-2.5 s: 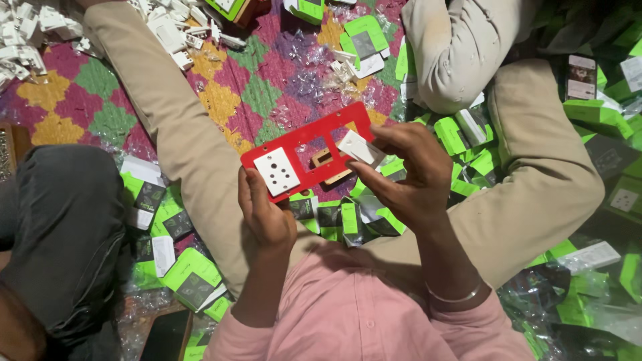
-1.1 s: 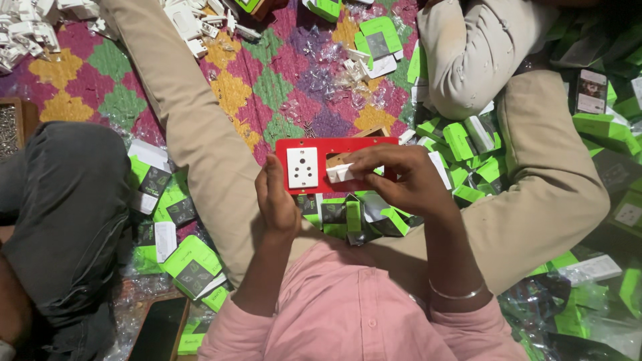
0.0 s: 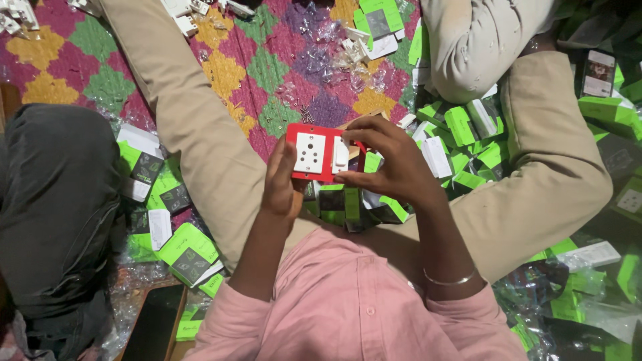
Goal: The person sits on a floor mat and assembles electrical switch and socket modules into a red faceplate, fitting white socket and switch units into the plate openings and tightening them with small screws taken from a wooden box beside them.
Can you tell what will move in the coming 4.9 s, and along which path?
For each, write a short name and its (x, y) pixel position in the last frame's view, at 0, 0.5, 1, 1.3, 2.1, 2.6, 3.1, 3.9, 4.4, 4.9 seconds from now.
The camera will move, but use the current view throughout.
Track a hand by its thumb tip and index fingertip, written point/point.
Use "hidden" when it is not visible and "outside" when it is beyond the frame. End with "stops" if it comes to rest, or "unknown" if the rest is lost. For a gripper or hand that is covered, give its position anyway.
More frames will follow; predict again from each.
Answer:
red faceplate with white socket: (327, 154) (323, 154) (319, 154) (314, 152) (229, 126) (219, 138) (264, 127) (303, 134) (320, 147) (311, 151)
white switch module: (341, 154) (335, 155) (332, 156) (325, 153) (221, 126) (212, 138) (259, 126) (301, 130) (325, 144) (317, 148)
small metal screw: hidden hidden hidden hidden hidden hidden hidden (353, 123) (329, 138) (322, 139)
left hand: (286, 144)/(306, 131) (326, 170)/(321, 140) (323, 171)/(323, 149) (316, 169)/(317, 147) (223, 146)/(209, 129) (214, 153)/(204, 136) (258, 139)/(254, 125) (299, 143)/(294, 130) (323, 160)/(317, 141) (314, 162)/(311, 146)
right hand: (338, 180)/(345, 141) (332, 181)/(343, 143) (334, 182)/(339, 142) (331, 178)/(333, 140) (361, 115)/(369, 104) (318, 99)/(323, 100) (333, 104)/(338, 94) (359, 125)/(362, 118) (334, 142)/(334, 137) (328, 145)/(326, 138)

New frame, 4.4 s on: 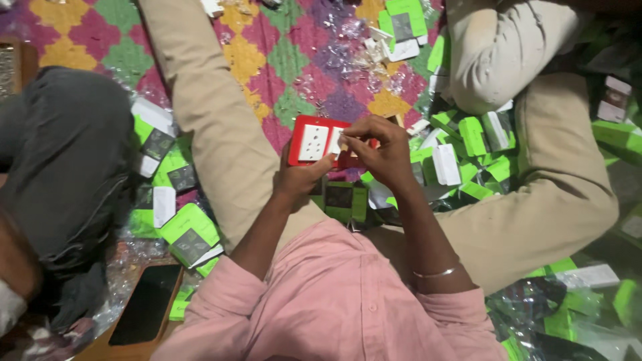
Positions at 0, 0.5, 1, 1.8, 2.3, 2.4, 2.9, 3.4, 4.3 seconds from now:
red faceplate with white socket: (330, 143) (321, 146) (321, 148) (257, 110) (248, 115) (252, 115) (273, 114) (311, 126) (333, 138)
white switch module: (335, 141) (326, 144) (325, 147) (253, 109) (243, 115) (247, 115) (270, 114) (306, 125) (333, 136)
small metal screw: (341, 135) (334, 136) (333, 138) (250, 95) (239, 103) (242, 102) (267, 99) (304, 111) (333, 124)
small metal screw: hidden hidden hidden hidden hidden hidden (357, 107) (360, 135) (331, 153)
left hand: (332, 157)/(327, 137) (322, 158)/(321, 141) (323, 161)/(321, 142) (252, 125)/(254, 114) (243, 133)/(240, 118) (246, 130)/(244, 113) (269, 129)/(266, 110) (301, 139)/(305, 123) (324, 156)/(326, 143)
right hand: (346, 140)/(346, 134) (339, 142)/(337, 135) (339, 146)/(340, 138) (347, 103)/(351, 103) (332, 116)/(334, 112) (330, 114)/(337, 111) (359, 112)/(359, 103) (362, 139)/(367, 133) (338, 166)/(335, 154)

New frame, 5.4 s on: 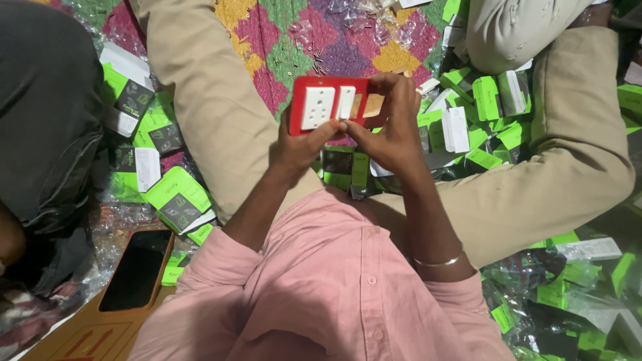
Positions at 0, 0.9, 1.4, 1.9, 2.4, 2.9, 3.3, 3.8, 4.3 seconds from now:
red faceplate with white socket: (343, 103) (364, 102) (365, 108) (378, 116) (365, 95) (127, 36) (129, 45) (276, 39) (356, 77)
white switch module: (345, 102) (354, 106) (353, 113) (369, 120) (356, 107) (129, 42) (138, 63) (274, 62) (347, 91)
left hand: (335, 125)/(333, 107) (339, 159)/(351, 136) (334, 156)/(352, 136) (362, 163)/(375, 125) (356, 132)/(355, 100) (95, 102)/(121, 67) (104, 128)/(125, 85) (224, 98)/(255, 70) (300, 98)/(337, 84)
right hand: (345, 126)/(377, 81) (413, 82)/(403, 93) (408, 87)/(399, 96) (418, 76)/(406, 93) (380, 67)/(372, 88) (281, 41)/(283, 37) (274, 17)/(271, 15) (347, 69)/(355, 67) (365, 106)/(366, 99)

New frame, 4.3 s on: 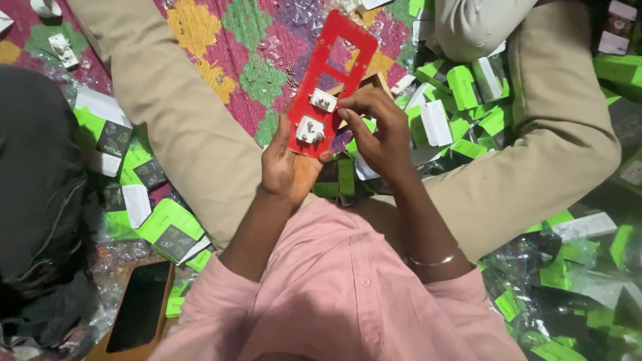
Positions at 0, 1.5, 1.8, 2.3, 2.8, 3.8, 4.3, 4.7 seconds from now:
left hand: (277, 114)/(312, 94) (295, 104)/(311, 83) (299, 106)/(313, 87) stops

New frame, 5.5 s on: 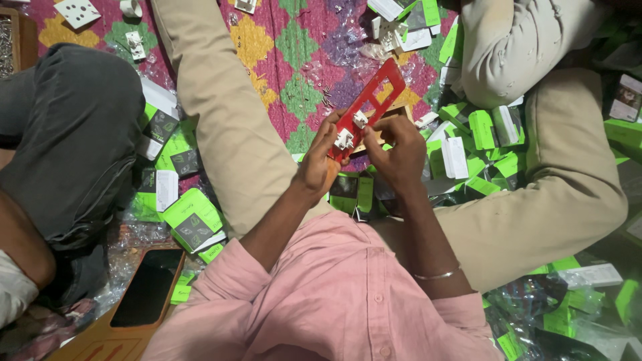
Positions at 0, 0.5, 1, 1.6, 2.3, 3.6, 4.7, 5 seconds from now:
red faceplate with white socket: (365, 108) (366, 109) (366, 109) (364, 107) (363, 105) (352, 98) (339, 80) (177, 56)
white switch module: (360, 119) (360, 120) (360, 121) (358, 118) (356, 117) (347, 108) (334, 94) (179, 60)
left hand: (331, 124)/(347, 111) (331, 125)/(346, 111) (331, 126)/(346, 112) (326, 123)/(342, 108) (321, 121)/(342, 107) (307, 113)/(338, 109) (291, 106)/(324, 95) (143, 104)/(168, 73)
right hand: (366, 130)/(376, 129) (370, 127)/(376, 130) (367, 127)/(373, 129) (365, 125)/(372, 129) (363, 131)/(368, 124) (356, 132)/(361, 116) (353, 134)/(358, 122) (319, 121)/(324, 121)

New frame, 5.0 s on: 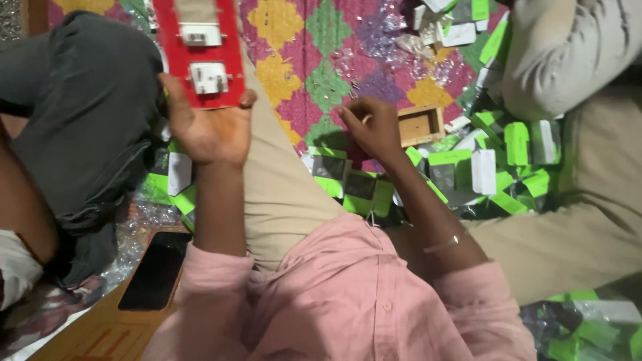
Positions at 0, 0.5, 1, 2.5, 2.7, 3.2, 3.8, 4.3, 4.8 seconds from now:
red faceplate with white socket: (199, 30) (182, 38) (263, 48) (339, 118) (342, 120) (351, 127) (355, 129) stops
white switch module: (201, 35) (190, 64) (263, 65) (344, 125) (346, 125) (357, 130) stops
left hand: (160, 82)/(187, 48) (152, 114)/(174, 76) (218, 101)/(249, 72) (315, 103)/(345, 108) (327, 103)/(349, 113) (350, 111)/(361, 119) (354, 114)/(362, 128) (355, 115)/(361, 132) (355, 114)/(361, 133)
right hand: (340, 111)/(345, 110) (286, 62)/(293, 59) (314, 82)/(321, 78) (389, 128)/(389, 132) (388, 131)/(388, 134) (379, 137)/(387, 131) (371, 140)/(375, 125) (375, 139)/(374, 129) (374, 140)/(375, 130)

